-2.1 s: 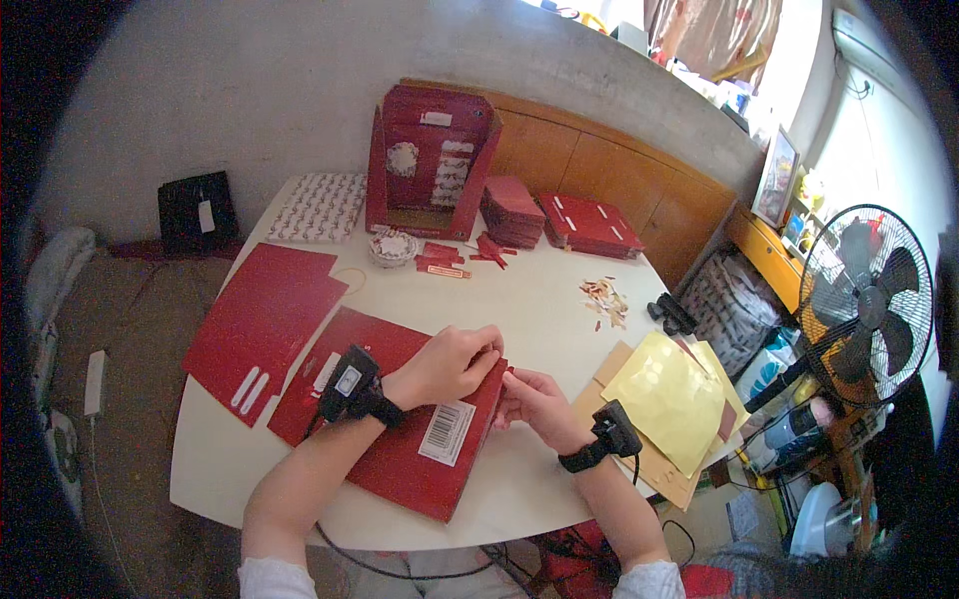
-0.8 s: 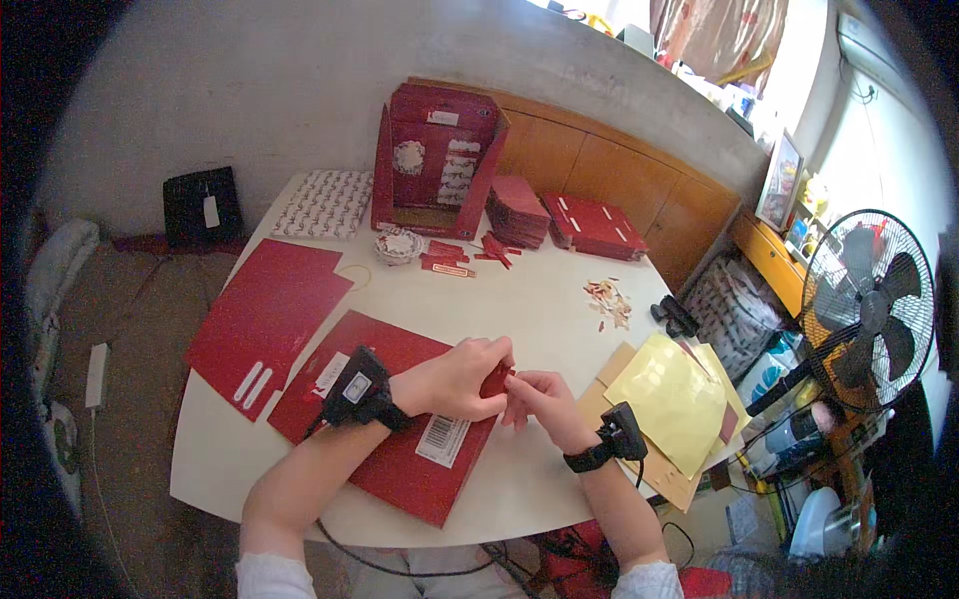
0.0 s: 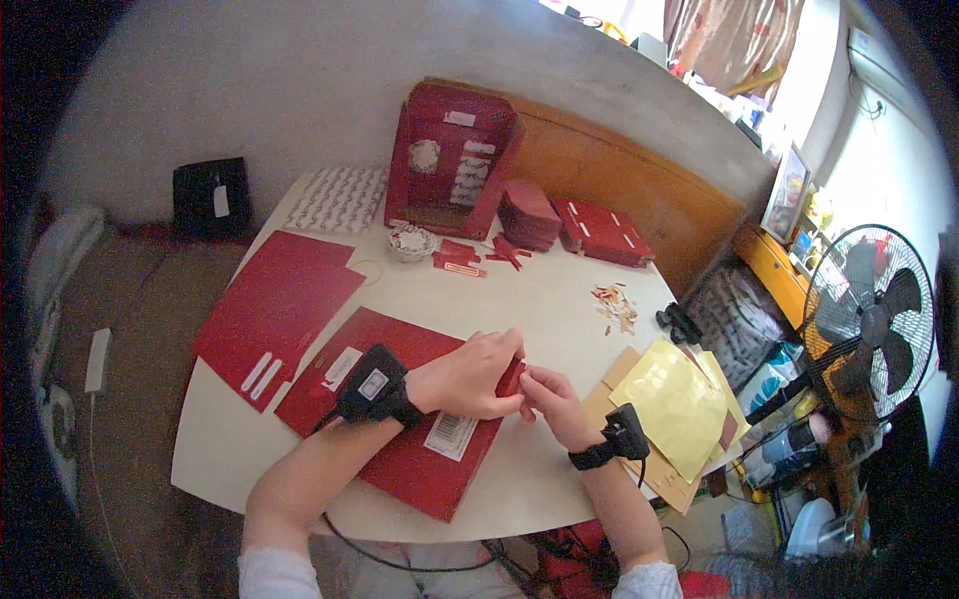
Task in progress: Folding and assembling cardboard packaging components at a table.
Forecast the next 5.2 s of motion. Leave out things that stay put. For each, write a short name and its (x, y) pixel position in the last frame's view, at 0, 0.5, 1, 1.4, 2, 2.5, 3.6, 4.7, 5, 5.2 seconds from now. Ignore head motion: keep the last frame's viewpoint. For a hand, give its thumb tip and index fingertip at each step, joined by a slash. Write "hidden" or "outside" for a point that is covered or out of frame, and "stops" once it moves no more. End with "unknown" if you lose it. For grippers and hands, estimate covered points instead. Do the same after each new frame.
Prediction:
red cardboard wallet package with barcode: (405, 415) (397, 394) (397, 394) (397, 394) (398, 393) (392, 388) (392, 385) (388, 378) stops
left hand: (519, 398)/(517, 357) (506, 359)/(502, 322) (507, 359)/(501, 325) (506, 359)/(501, 325) (505, 360)/(499, 326) (497, 345)/(491, 316) (496, 334)/(492, 302) (489, 326)/(486, 291) stops
right hand: (522, 373)/(509, 389) (487, 412)/(469, 411) (485, 408)/(473, 419) (487, 407)/(472, 419) (486, 410)/(470, 417) (475, 439)/(459, 426) (471, 447)/(451, 433) (467, 469)/(443, 448) stops

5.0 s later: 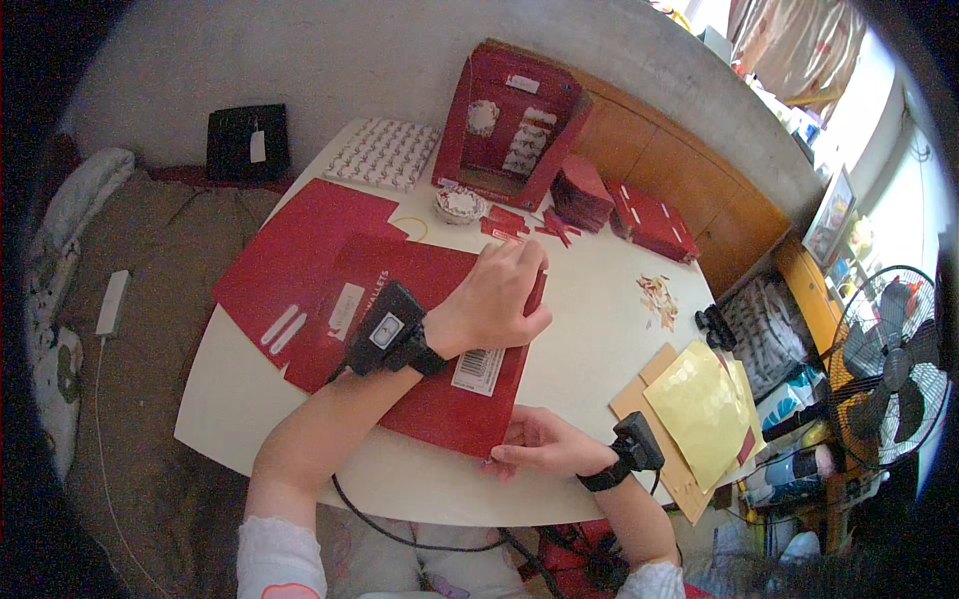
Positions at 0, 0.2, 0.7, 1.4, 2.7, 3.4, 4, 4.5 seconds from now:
left hand: (540, 301)/(539, 266) (537, 302)/(539, 265) (539, 301)/(539, 262) (540, 303)/(538, 268) (540, 301)/(539, 272) (544, 304)/(542, 275) (538, 305)/(541, 285) (547, 326)/(558, 309)
right hand: (492, 450)/(471, 428) (492, 451)/(471, 426) (490, 450)/(470, 420) (487, 461)/(469, 425) (484, 458)/(478, 407) (485, 458)/(472, 410) (484, 454)/(472, 406) (506, 404)/(494, 381)

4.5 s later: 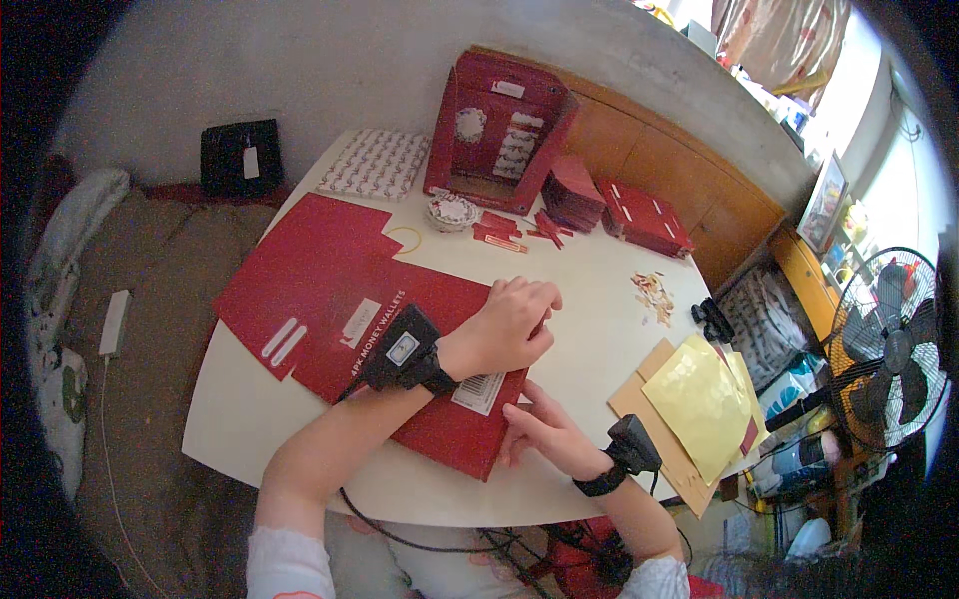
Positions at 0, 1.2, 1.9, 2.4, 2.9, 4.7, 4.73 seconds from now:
red cardboard wallet package with barcode: (432, 362) (493, 322) (497, 323) (502, 320) (492, 315) stops
left hand: (543, 327)/(554, 310) (497, 435)/(521, 384) (490, 441)/(517, 392) (492, 440)/(525, 387) (483, 402)/(512, 364) (482, 422)/(514, 418) (482, 423)/(514, 418)
right hand: (506, 406)/(494, 384) (546, 370)/(532, 352) (540, 379)/(527, 364) (549, 370)/(536, 358) (522, 401)/(509, 381) stops

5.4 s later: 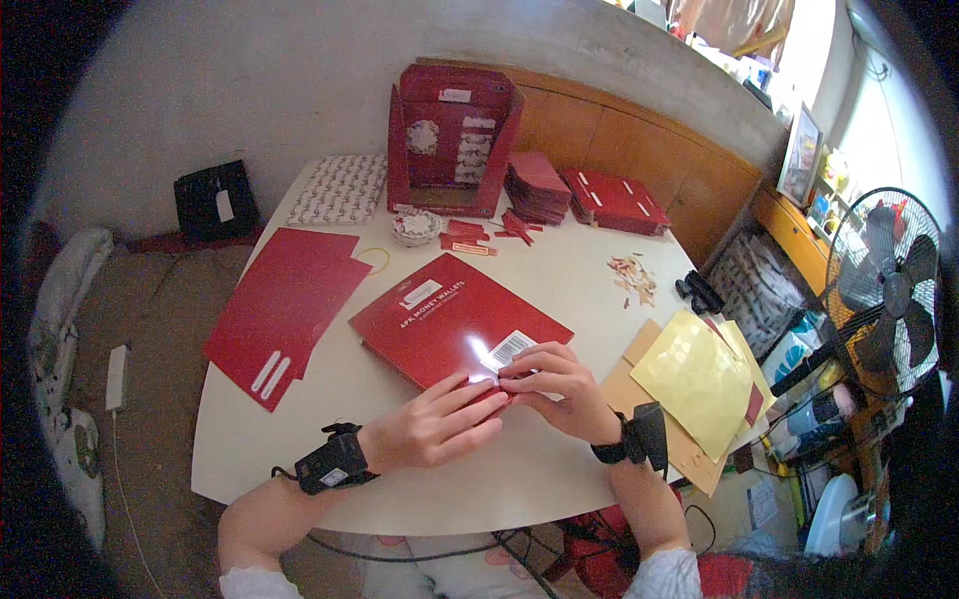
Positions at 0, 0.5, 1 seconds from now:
left hand: (476, 435)/(491, 418) (472, 441)/(481, 407) (478, 442)/(481, 374)
right hand: (513, 401)/(504, 382) (492, 425)/(484, 415) (523, 405)/(508, 366)

